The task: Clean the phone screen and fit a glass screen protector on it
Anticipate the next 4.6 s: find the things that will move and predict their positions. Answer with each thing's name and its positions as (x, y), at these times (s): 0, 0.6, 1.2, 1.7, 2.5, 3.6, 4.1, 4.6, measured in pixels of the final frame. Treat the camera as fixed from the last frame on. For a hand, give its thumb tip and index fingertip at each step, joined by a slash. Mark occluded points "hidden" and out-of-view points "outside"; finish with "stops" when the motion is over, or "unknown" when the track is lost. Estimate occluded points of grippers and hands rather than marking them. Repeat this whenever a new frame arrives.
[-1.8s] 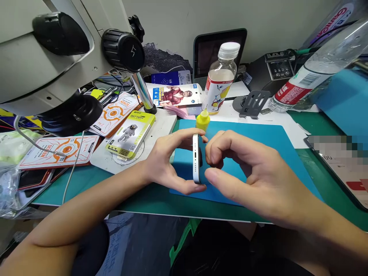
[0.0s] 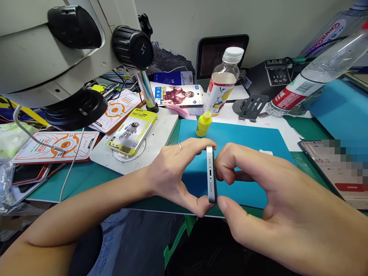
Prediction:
black-screen smartphone: (212, 175) (211, 175) (210, 173) (211, 173) (206, 170) (206, 167) (206, 157) (219, 162)
glass screen protector: hidden hidden (214, 173) (218, 173) (212, 169) (222, 170) (285, 154) (288, 144)
left hand: (213, 201)/(224, 148) (211, 200)/(223, 148) (214, 201)/(223, 147) (214, 202)/(225, 143) (213, 196)/(218, 144) (212, 193)/(217, 145) (211, 179)/(207, 139) (212, 180)/(213, 145)
right hand: (227, 194)/(235, 193) (229, 195)/(235, 195) (226, 193)/(222, 172) (229, 194)/(222, 171) (225, 191)/(216, 152) (226, 196)/(242, 165) (315, 162)/(363, 144) (303, 162)/(348, 147)

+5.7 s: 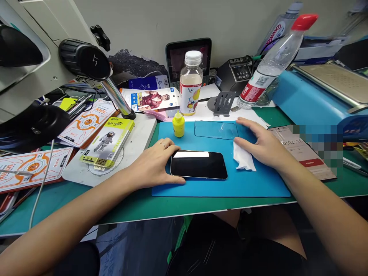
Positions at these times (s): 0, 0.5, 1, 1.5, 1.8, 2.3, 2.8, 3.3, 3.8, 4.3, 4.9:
small yellow squeeze bottle: (178, 125) (178, 125) (178, 125) (178, 125) (178, 125) (182, 124) (224, 158) (218, 161) (219, 160) (219, 160) (242, 161)
white cleaning cloth: (244, 157) (241, 155) (239, 156) (234, 157) (222, 147) stops
right hand: (235, 137)/(234, 121) (235, 154)/(233, 150) (242, 149)/(236, 148) (234, 154)/(227, 151) (223, 146)/(217, 140) (180, 131)/(179, 120) (223, 165)/(215, 146) (217, 166)/(207, 149) (217, 166)/(208, 149) (219, 165)/(209, 150) (242, 167)/(234, 149)

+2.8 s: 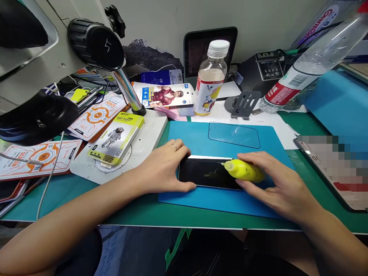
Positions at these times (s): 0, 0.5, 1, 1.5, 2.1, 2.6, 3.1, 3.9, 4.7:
small yellow squeeze bottle: (244, 170) (237, 173) (237, 172) (238, 172) (267, 177) (266, 178) stops
right hand: (242, 178)/(236, 156) (235, 179)/(225, 158) (234, 178)/(226, 158) (237, 177)/(227, 160) (265, 183)/(260, 162) (263, 185)/(256, 164) (262, 185)/(258, 162) (263, 184)/(256, 163) (262, 184)/(255, 164)

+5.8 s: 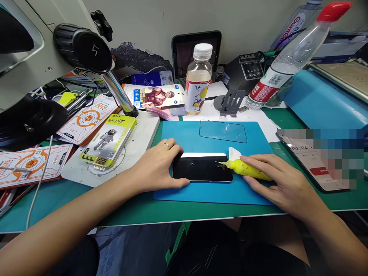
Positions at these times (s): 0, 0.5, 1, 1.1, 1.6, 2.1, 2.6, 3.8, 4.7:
small yellow squeeze bottle: (249, 169) (249, 169) (251, 169) (250, 169) (250, 169) (252, 169) (260, 153) (185, 128) (185, 128)
white cleaning cloth: (235, 154) (235, 154) (235, 154) (235, 154) (235, 154) (235, 154) (235, 154) (239, 160) (197, 174)
left hand: (187, 180)/(181, 158) (188, 179)/(180, 159) (188, 179)/(181, 159) (188, 179)/(181, 159) (188, 179)/(181, 159) (187, 179)/(181, 160) (187, 179)/(181, 160) (188, 179)/(181, 159) (196, 201)/(202, 155)
right hand: (248, 174)/(240, 155) (248, 174)/(239, 156) (250, 174)/(242, 155) (250, 173)/(240, 157) (250, 174)/(241, 156) (250, 173)/(243, 155) (251, 161)/(250, 139) (243, 163)/(239, 156) (209, 180)/(196, 164)

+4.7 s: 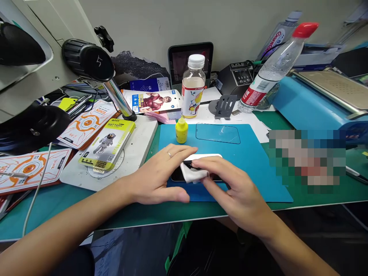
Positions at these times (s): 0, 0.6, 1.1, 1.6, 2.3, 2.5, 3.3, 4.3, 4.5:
white cleaning cloth: (194, 172) (193, 176) (188, 177) (196, 190) (198, 207) (206, 206) (244, 173) (221, 162) (220, 176)
left hand: (192, 197)/(198, 155) (187, 169)/(189, 170) (184, 167)/(184, 167) (188, 180)/(198, 178) (188, 199)/(187, 200) (188, 199)/(190, 201) (193, 184)/(189, 156) (189, 182)/(187, 158) (189, 183)/(187, 159)
right hand: (205, 178)/(192, 163) (204, 177)/(191, 161) (198, 175)/(191, 165) (209, 195)/(201, 195) (202, 202)/(195, 201) (204, 208)/(202, 210) (247, 170)/(240, 164) (224, 178)/(218, 159) (222, 189)/(214, 167)

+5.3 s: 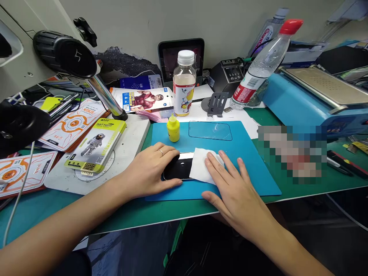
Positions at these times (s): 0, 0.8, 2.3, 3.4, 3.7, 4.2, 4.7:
black-screen smartphone: (184, 166) (183, 168) (184, 169) (204, 167) (188, 166) stops
white cleaning cloth: (205, 166) (203, 162) (202, 159) (178, 161) (186, 172) (183, 160) (178, 170)
left hand: (182, 180)/(179, 157) (182, 179)/(180, 158) (182, 180)/(178, 159) (186, 185)/(182, 141) (163, 151)/(172, 142) (155, 150)/(155, 155) (163, 156)/(166, 156)
right hand: (203, 195)/(205, 162) (196, 189)/(203, 157) (192, 189)/(202, 155) (156, 203)/(176, 156) (171, 218)/(186, 167) (158, 197)/(179, 155) (156, 222)/(171, 168)

